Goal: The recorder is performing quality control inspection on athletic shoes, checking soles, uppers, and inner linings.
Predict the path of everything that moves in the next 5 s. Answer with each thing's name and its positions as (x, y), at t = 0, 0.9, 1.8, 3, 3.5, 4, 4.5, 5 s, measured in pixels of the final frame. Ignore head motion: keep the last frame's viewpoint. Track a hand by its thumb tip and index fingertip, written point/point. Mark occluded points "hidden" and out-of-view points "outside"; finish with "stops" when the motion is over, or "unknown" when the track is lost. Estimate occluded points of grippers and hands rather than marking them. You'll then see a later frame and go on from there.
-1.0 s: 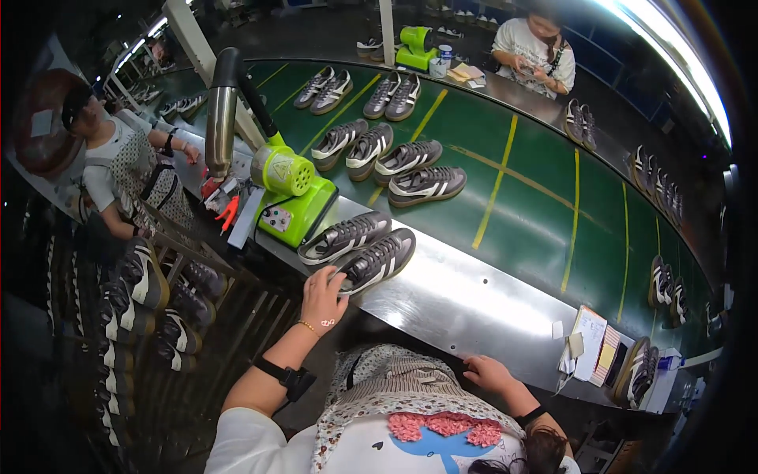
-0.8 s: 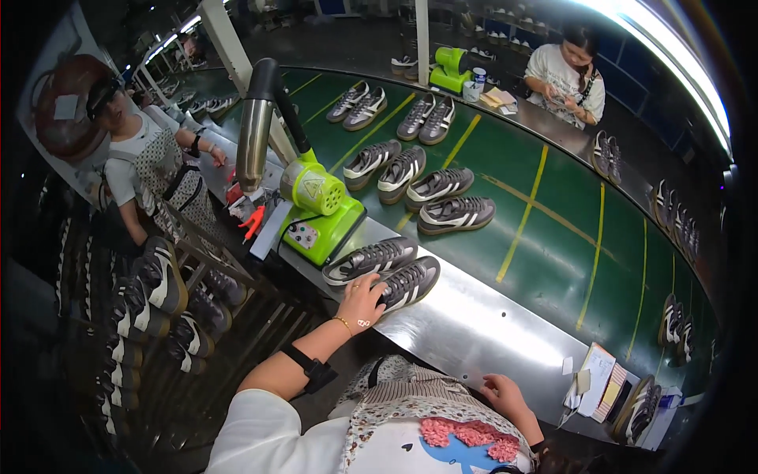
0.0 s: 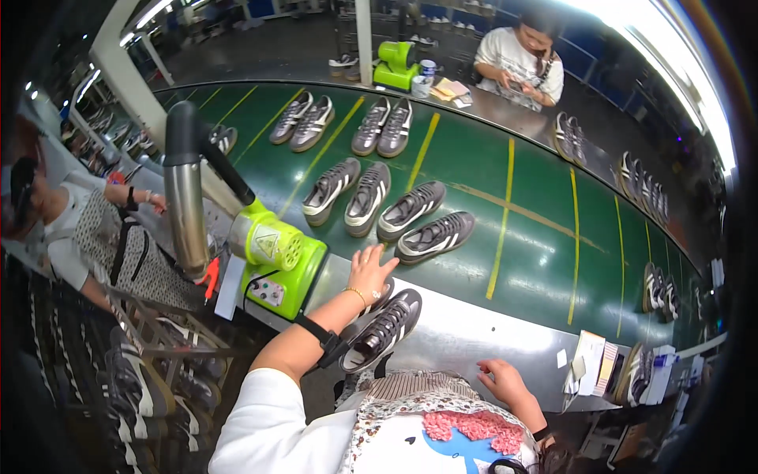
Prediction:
grey sneaker with white stripes: (411, 209) (475, 318) (470, 333) (502, 345) (494, 348) (468, 340) (482, 355) (482, 355)
grey sneaker with white stripes: (435, 237) (505, 326) (500, 337) (539, 344) (533, 347) (525, 349) (529, 343) (531, 344)
left hand: (385, 287)/(397, 261) (485, 380)/(482, 366) (447, 361)/(439, 334) (467, 369)/(474, 352) (467, 365)/(469, 351) (437, 366)/(436, 334) (509, 381)/(510, 372) (509, 377)/(506, 374)
right hand: (480, 377)/(481, 367) (497, 356)/(510, 341) (491, 368)/(503, 344) (529, 364)/(524, 351) (520, 366)/(510, 356) stops

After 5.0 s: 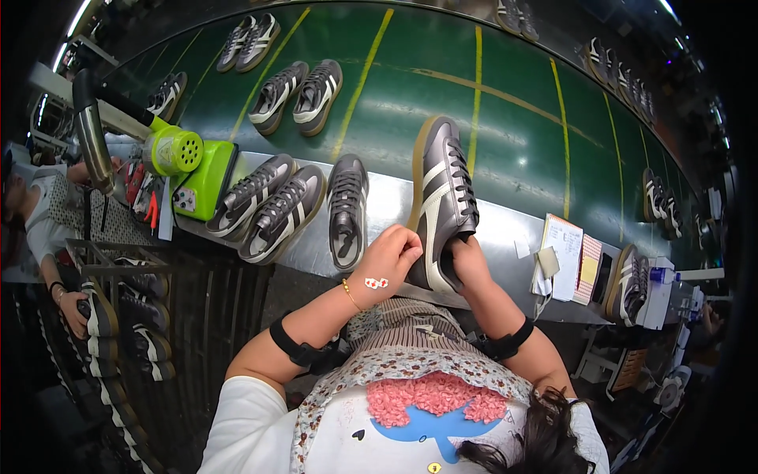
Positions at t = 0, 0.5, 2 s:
grey sneaker with white stripes: (347, 211) (347, 211) (368, 226)
grey sneaker with white stripes: (443, 204) (449, 205) (460, 235)
left hand: (417, 250)/(412, 246) (380, 264)/(376, 257) (349, 224)/(347, 217)
right hand: (449, 241)/(439, 229) (455, 242)/(449, 224) (486, 250)/(487, 240)

